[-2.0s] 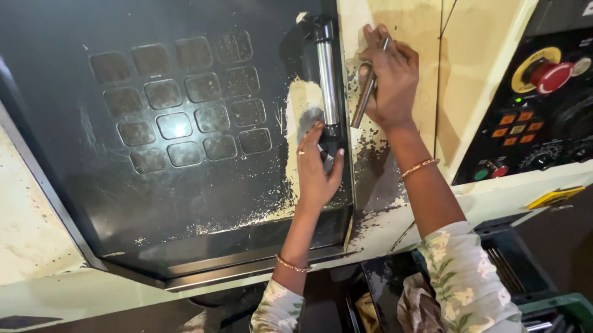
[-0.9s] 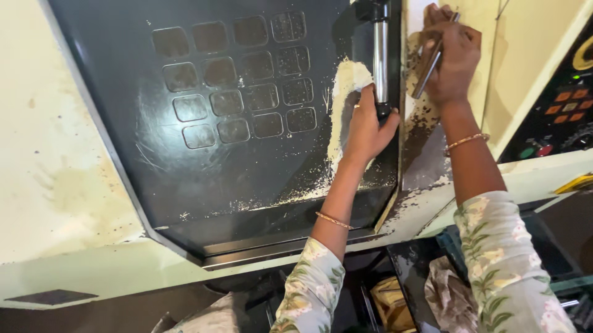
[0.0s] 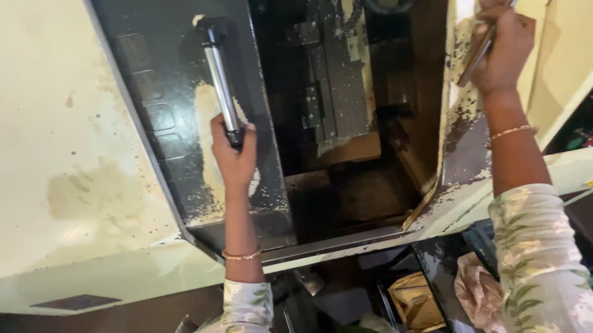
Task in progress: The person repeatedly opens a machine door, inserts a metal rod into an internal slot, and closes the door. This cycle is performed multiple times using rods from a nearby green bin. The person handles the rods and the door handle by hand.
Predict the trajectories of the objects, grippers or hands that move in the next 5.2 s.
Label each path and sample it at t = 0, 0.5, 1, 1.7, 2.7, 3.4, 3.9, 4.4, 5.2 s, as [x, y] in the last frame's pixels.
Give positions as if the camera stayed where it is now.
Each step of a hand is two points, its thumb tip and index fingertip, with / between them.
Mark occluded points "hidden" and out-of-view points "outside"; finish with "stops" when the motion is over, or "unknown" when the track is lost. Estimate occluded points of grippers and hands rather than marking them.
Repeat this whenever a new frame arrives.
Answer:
dark sliding machine door with handle: [199, 125] [191, 117] [184, 113] [187, 119] [187, 119] [204, 121] [206, 119] [205, 118] [202, 116]
steel rod: [482, 48] [495, 68] [279, 81] [284, 101] [285, 85] [276, 74] [273, 66] [271, 67] hidden
steel rod: hidden [263, 74] [263, 74] [263, 74] [268, 74] [287, 82] [289, 98] [283, 105] [289, 106]
left hand: [250, 124]/[234, 115] [197, 125]/[173, 118] [200, 141]/[171, 134] [205, 145]/[177, 139] [202, 147]/[174, 142] [210, 139]/[182, 133] [213, 136]/[186, 129] [214, 135]/[186, 127] [214, 141]/[184, 132]
right hand: [486, 27]/[484, 22] [464, 40]/[458, 28] [274, 90]/[276, 91] [279, 107]/[278, 91] [295, 67]/[289, 71] [284, 89]/[291, 67] [281, 90]/[284, 61] [279, 92]/[282, 63] [281, 112]/[281, 104]

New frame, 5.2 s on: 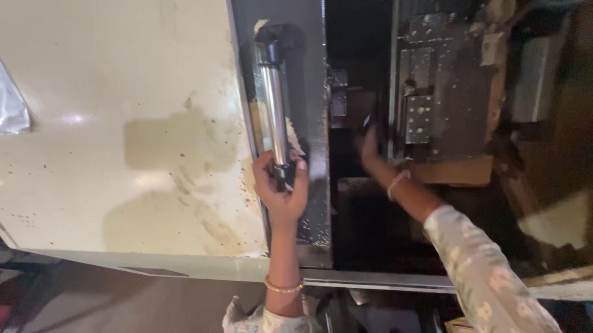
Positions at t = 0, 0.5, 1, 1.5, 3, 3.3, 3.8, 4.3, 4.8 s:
dark sliding machine door with handle: [289, 134] [283, 143] [299, 158] [372, 168] [406, 157] stops
steel rod: [365, 128] [423, 274] outside outside [521, 324] [524, 319] [523, 313] outside outside
small metal gauge: hidden hidden outside outside [511, 314] [490, 321] [476, 311] [466, 310] [473, 322]
left hand: [301, 162]/[276, 151] [290, 143]/[274, 144] [339, 135]/[323, 135] [475, 147]/[455, 129] [539, 269]/[536, 262] outside/[502, 311] [494, 317]/[494, 316] [467, 295]/[479, 310] [476, 301]/[488, 325]
right hand: [353, 131]/[355, 123] [441, 285]/[422, 270] outside outside outside/[525, 326] [514, 329]/[521, 325] [511, 319]/[513, 305] outside outside

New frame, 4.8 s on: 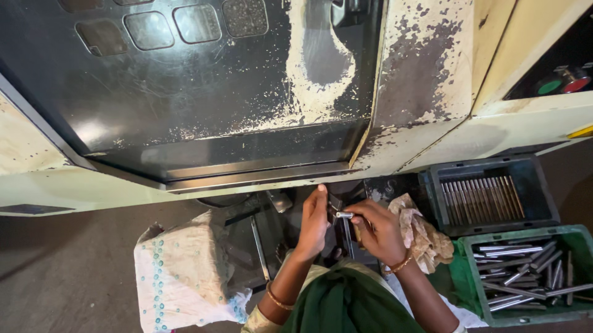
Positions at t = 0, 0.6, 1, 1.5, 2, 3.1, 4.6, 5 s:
steel rod: [348, 216] [343, 219] [350, 215] [349, 215] [355, 215] [366, 224] [444, 197] [442, 193]
small metal gauge: [332, 205] [339, 209] [326, 199] [337, 205] [343, 207] [360, 213] [329, 205] [345, 208]
left hand: [320, 187]/[329, 205] [330, 190]/[339, 206] [315, 179]/[327, 198] [328, 185]/[338, 201] [332, 185]/[343, 200] [355, 194]/[356, 210] [316, 185]/[321, 200] [331, 188]/[334, 202]
right hand: [355, 216]/[349, 209] [357, 218]/[351, 213] [357, 217]/[352, 209] [353, 217]/[351, 208] [365, 216]/[357, 205] [346, 226]/[357, 231] [440, 200]/[442, 200] [438, 194]/[435, 187]

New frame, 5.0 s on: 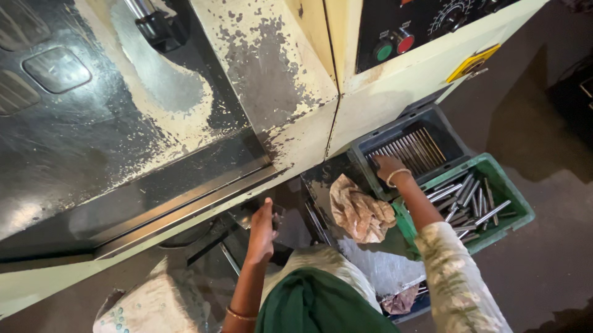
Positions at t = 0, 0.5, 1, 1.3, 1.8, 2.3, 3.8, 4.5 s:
steel rod: [492, 213] [492, 213] [492, 213] [498, 209] [509, 176] outside outside outside
small metal gauge: [276, 217] [276, 218] [320, 194] [315, 194] [315, 194] [315, 194] hidden hidden
left hand: [267, 200]/[274, 212] [268, 201]/[277, 211] [324, 201]/[320, 195] [333, 198]/[333, 187] [249, 127]/[254, 117] [214, 66]/[141, 33] [186, 46]/[151, 19] [188, 54]/[143, 10]
right hand: [377, 168]/[374, 162] [379, 169]/[369, 157] [456, 170]/[469, 161] [492, 191]/[529, 191] [510, 175]/[518, 164] outside outside outside

